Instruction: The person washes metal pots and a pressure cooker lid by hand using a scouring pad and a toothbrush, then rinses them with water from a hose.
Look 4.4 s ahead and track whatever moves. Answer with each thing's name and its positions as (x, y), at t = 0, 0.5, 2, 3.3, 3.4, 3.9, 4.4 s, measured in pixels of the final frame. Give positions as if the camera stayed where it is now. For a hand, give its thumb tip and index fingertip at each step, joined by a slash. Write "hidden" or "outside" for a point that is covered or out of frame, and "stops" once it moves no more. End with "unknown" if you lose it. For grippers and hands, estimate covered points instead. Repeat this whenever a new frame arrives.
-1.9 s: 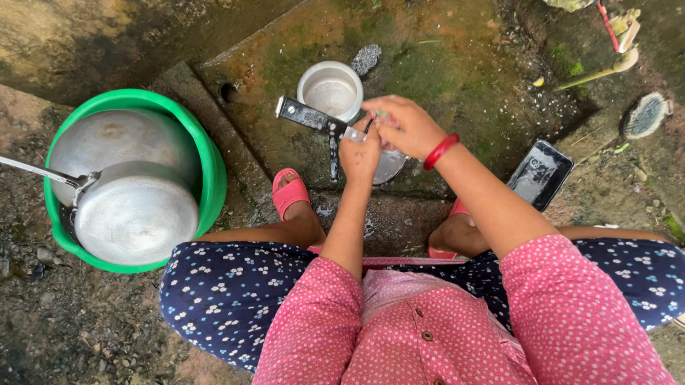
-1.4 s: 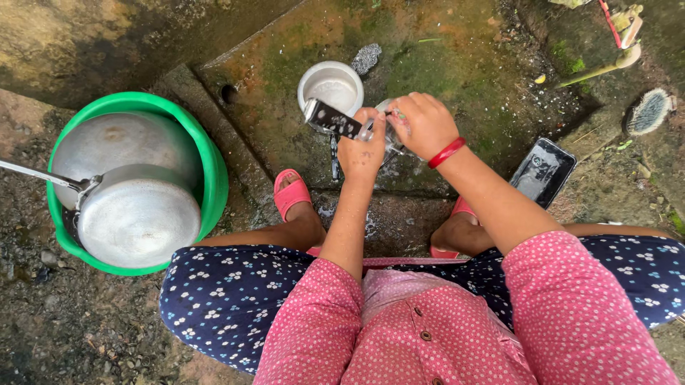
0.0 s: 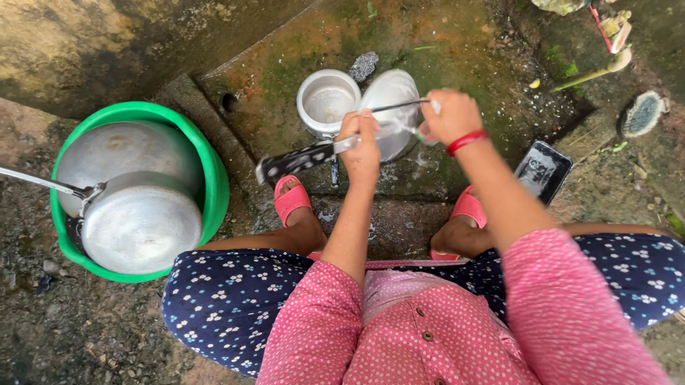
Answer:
pressure cooker lid with black handle: (387, 118) (375, 125) (379, 130) (444, 152) (446, 146) (437, 142) (423, 120)
black rubber gasket ring: (396, 106) (386, 103) (377, 122) (439, 132) (439, 129) (427, 126) (401, 106)
multicoloured scouring cloth: (427, 134) (423, 138) (394, 159) (531, 170) stops
green and white toothbrush: (594, 220) (594, 220) (594, 220) (605, 223) (604, 217) (599, 223) (576, 81)
left hand: (365, 117)/(372, 129) (353, 115)/(366, 116) (366, 133)/(375, 127) (424, 136)/(428, 136) (424, 134)/(427, 134) (413, 130)/(417, 130) (382, 98)/(396, 102)
right hand: (426, 106)/(427, 111) (407, 109)/(417, 112) (392, 171)/(389, 159) (589, 210)/(590, 212) (591, 219)/(590, 223) (585, 223)/(582, 238) (559, 110)/(546, 104)

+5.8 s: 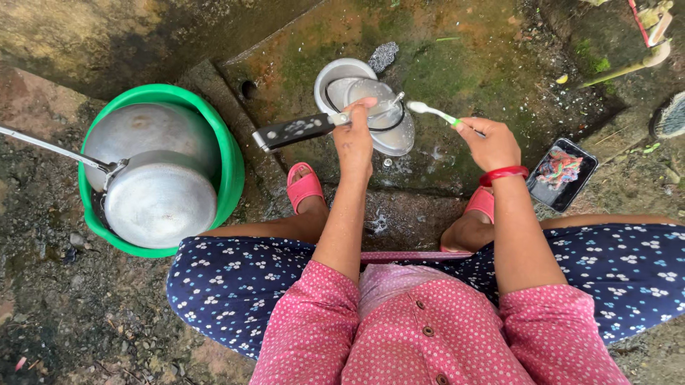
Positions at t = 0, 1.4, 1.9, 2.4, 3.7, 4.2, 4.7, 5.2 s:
pressure cooker lid with black handle: (377, 115) (390, 104) (398, 111) (404, 119) (394, 107) (385, 105) (389, 118) (382, 116)
black rubber gasket ring: (375, 106) (386, 104) (395, 114) (406, 126) (390, 112) (380, 102) (387, 110) (377, 108)
green and white toothbrush: (444, 117) (438, 127) (433, 130) (441, 130) (431, 133) (445, 122) (431, 128) (437, 130)
left hand: (362, 106)/(374, 103) (365, 102)/(373, 118) (376, 113)/(382, 120) (398, 119)/(389, 129) (364, 112)/(370, 115) (349, 90)/(358, 115) (360, 93)/(368, 105) (355, 93)/(365, 106)
right hand: (453, 128)/(453, 124) (451, 136)/(449, 130) (450, 138)/(448, 130) (453, 137)/(455, 127) (445, 143)/(441, 136) (451, 136)/(452, 128) (445, 141)/(447, 130) (447, 139)/(449, 130)

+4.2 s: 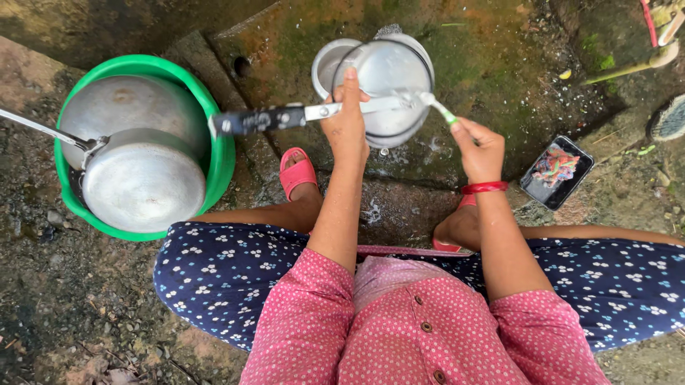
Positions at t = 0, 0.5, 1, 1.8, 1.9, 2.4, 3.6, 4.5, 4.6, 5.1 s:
pressure cooker lid with black handle: (387, 92) (389, 106) (382, 104) (367, 95) (369, 93) (387, 86) (398, 104) (390, 97) (388, 105) (391, 130)
black rubber gasket ring: (382, 89) (388, 98) (378, 96) (365, 94) (365, 93) (387, 90) (398, 128) (385, 94) (385, 101) (391, 128)
green and white toothbrush: (446, 113) (434, 119) (440, 121) (429, 131) (418, 135) (415, 131) (442, 117) (447, 120) (449, 115) (417, 114)
left hand: (350, 74)/(358, 101) (361, 78)/(368, 91) (355, 78)/(366, 92) (315, 81)/(338, 94) (326, 82)/(344, 94) (358, 94)/(370, 98) (387, 114)/(389, 118) (349, 107)/(358, 110) (351, 103)/(361, 104) (377, 105)/(383, 128)
right hand: (450, 128)/(451, 120) (444, 133)/(447, 122) (446, 131)/(450, 122) (439, 141)/(441, 131) (428, 143)/(430, 134) (423, 141)/(427, 133) (452, 127)/(457, 116) (452, 134)/(449, 130) (451, 131)/(451, 125) (430, 130)/(433, 123)

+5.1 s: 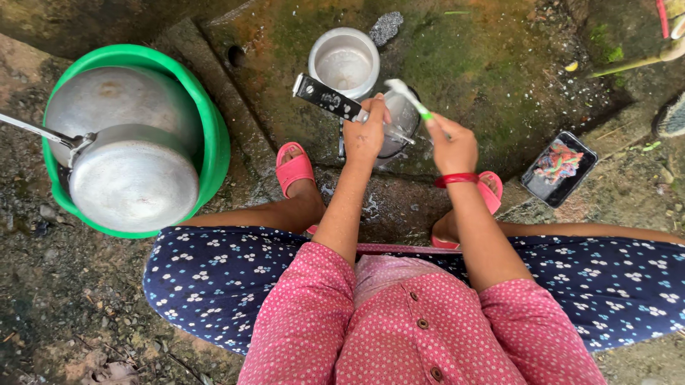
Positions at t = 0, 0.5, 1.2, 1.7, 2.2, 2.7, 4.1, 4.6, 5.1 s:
pressure cooker lid with black handle: (392, 124) (396, 129) (368, 107) (378, 101) (353, 60) (371, 63) outside outside outside
black rubber gasket ring: (392, 122) (384, 107) (373, 89) (376, 80) (354, 58) (371, 61) outside outside outside
green and white toothbrush: (418, 106) (404, 137) stops
steel wool scourer: (385, 28) (385, 28) (385, 28) (385, 28) (396, 42) (404, 52) hidden hidden hidden
left hand: (378, 97)/(384, 122) (390, 105)/(390, 124) (346, 78)/(361, 84) (367, 78)/(371, 87) (328, 64)/(337, 74) (341, 64)/(350, 77) outside outside outside
right hand: (432, 124)/(436, 116) (413, 116)/(411, 97) (403, 63)/(408, 85) (372, 50)/(387, 70) (388, 53)/(401, 45) (409, 58)/(417, 55) unknown

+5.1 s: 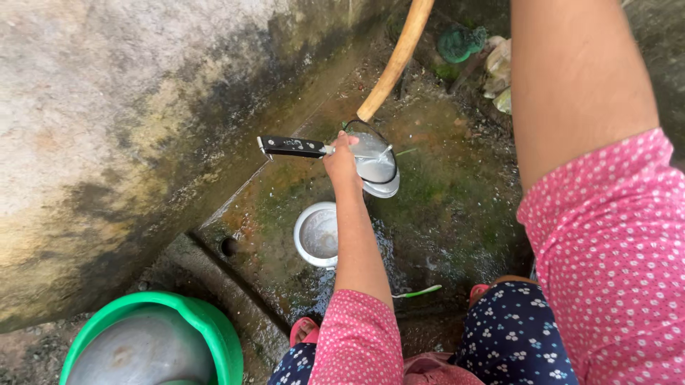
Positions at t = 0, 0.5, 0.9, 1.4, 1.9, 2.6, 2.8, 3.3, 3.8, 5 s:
pressure cooker lid with black handle: (372, 160) (364, 157) (373, 152) (366, 190) (360, 206) (338, 205) (339, 205) (346, 210) (345, 192) (357, 198)
black rubber gasket ring: (369, 152) (362, 146) (371, 140) (363, 179) (351, 188) (334, 200) (340, 198) (346, 201) (347, 188) (355, 193)
left hand: (342, 132)/(351, 140) (328, 127)/(340, 136) (336, 120)/(349, 132) (337, 163)/(346, 164) (336, 181)/(344, 181) (301, 204)/(310, 196) (304, 205)/(309, 199) (315, 200)/(324, 196) (311, 207)/(326, 206) (312, 195)/(323, 203)

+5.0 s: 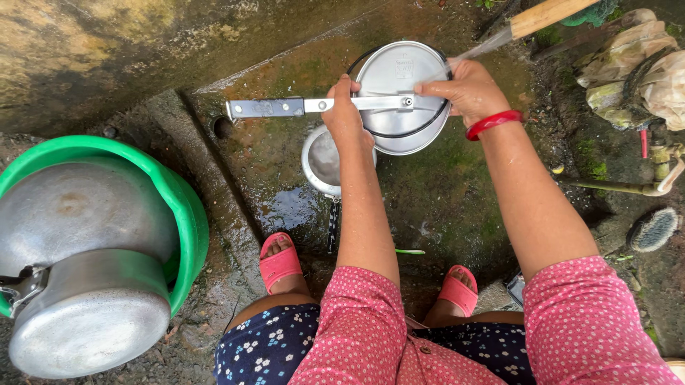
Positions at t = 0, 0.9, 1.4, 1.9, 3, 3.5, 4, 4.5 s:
pressure cooker lid with black handle: (398, 98) (370, 85) (373, 79) (394, 84) (382, 98) (351, 96) (359, 84) (376, 81)
black rubber gasket ring: (398, 91) (369, 76) (373, 69) (391, 74) (379, 83) (351, 83) (361, 80) (377, 83)
green and white toothbrush: (409, 251) (409, 251) (409, 251) (409, 251) (409, 251) (386, 260) (418, 145) (406, 104)
left hand: (344, 77)/(354, 91) (317, 65)/(328, 80) (323, 72)/(335, 85) (341, 76)/(351, 84) (340, 100)/(337, 88) (312, 104)/(304, 87) (312, 98)/(308, 81) (327, 96)/(324, 79)
right hand: (420, 89)/(422, 75) (394, 96)/(393, 56) (398, 84)/(412, 37) (425, 85)/(435, 38) (421, 154)/(416, 158) (389, 265)/(395, 258) (419, 168)/(419, 162) (412, 138)/(411, 132)

